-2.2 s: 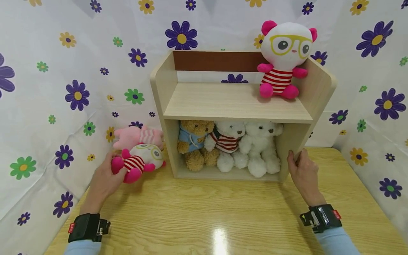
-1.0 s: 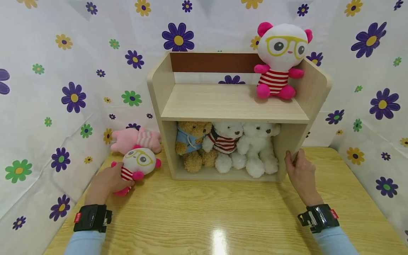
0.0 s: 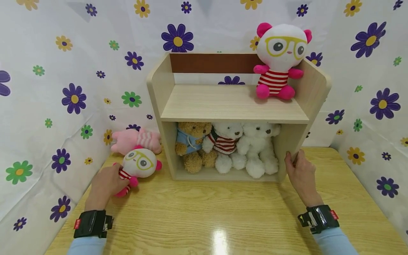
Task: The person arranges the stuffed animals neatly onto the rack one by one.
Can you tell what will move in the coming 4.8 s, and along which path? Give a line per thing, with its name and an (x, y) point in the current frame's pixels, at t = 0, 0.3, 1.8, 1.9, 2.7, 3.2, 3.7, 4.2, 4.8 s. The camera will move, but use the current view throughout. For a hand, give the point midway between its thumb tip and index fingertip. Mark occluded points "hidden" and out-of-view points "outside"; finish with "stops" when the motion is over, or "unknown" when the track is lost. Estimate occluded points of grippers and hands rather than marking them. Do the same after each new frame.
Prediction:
white and pink panda plush with yellow glasses: (135, 169) (134, 166) (142, 171) (142, 172) (152, 174) (165, 174) (179, 166) (189, 152) (205, 135)
left hand: (124, 172) (123, 172) (132, 177) (133, 177) (142, 179) (152, 178) (165, 171) (176, 159) (187, 146)

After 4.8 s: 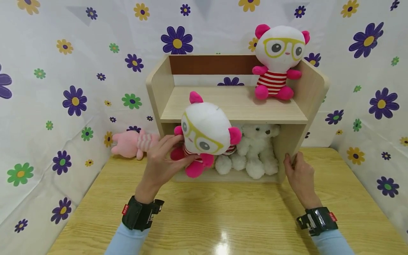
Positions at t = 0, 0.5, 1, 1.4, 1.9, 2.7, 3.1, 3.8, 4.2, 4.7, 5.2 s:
white and pink panda plush with yellow glasses: (204, 136) (214, 110) (211, 80) (212, 68) (215, 57) (224, 62) (231, 61) stops
left hand: (187, 146) (197, 128) (200, 103) (199, 93) (203, 82) (212, 82) (220, 82) (217, 88) (214, 102) (216, 106) (225, 108)

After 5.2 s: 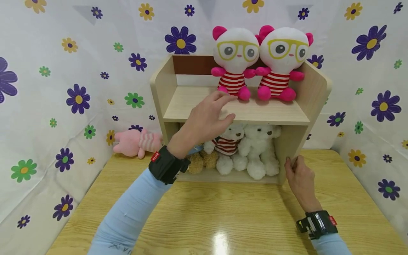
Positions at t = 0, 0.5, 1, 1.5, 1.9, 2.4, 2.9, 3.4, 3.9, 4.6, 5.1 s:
pink hippo plush with striped shirt: (137, 142) (137, 142) (137, 142) (137, 142) (137, 142) (137, 142) (137, 142) (137, 142) (137, 142) (138, 146) (125, 150)
left hand: (228, 109) (236, 122) (242, 138) (235, 158) (226, 167) (193, 170) (149, 158) (144, 154) (145, 158) (134, 153) (118, 148)
right hand: (279, 161) (278, 161) (279, 161) (279, 161) (279, 161) (279, 160) (279, 158) (281, 152) stops

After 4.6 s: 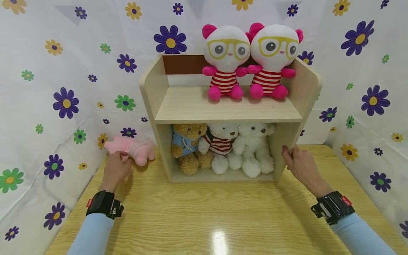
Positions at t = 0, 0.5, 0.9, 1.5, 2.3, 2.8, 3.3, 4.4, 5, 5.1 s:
pink hippo plush with striped shirt: (130, 149) (115, 154) (133, 162) (137, 166) (136, 168) (119, 150) (114, 102) (184, 62) stops
left hand: (127, 156) (110, 152) (128, 161) (132, 167) (131, 171) (117, 158) (118, 121) (179, 80) (187, 94) (188, 97)

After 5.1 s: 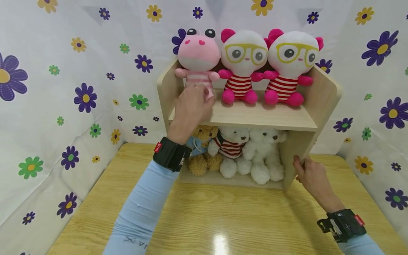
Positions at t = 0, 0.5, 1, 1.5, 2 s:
left hand: (202, 98) (204, 100) (205, 101) (215, 108) unknown

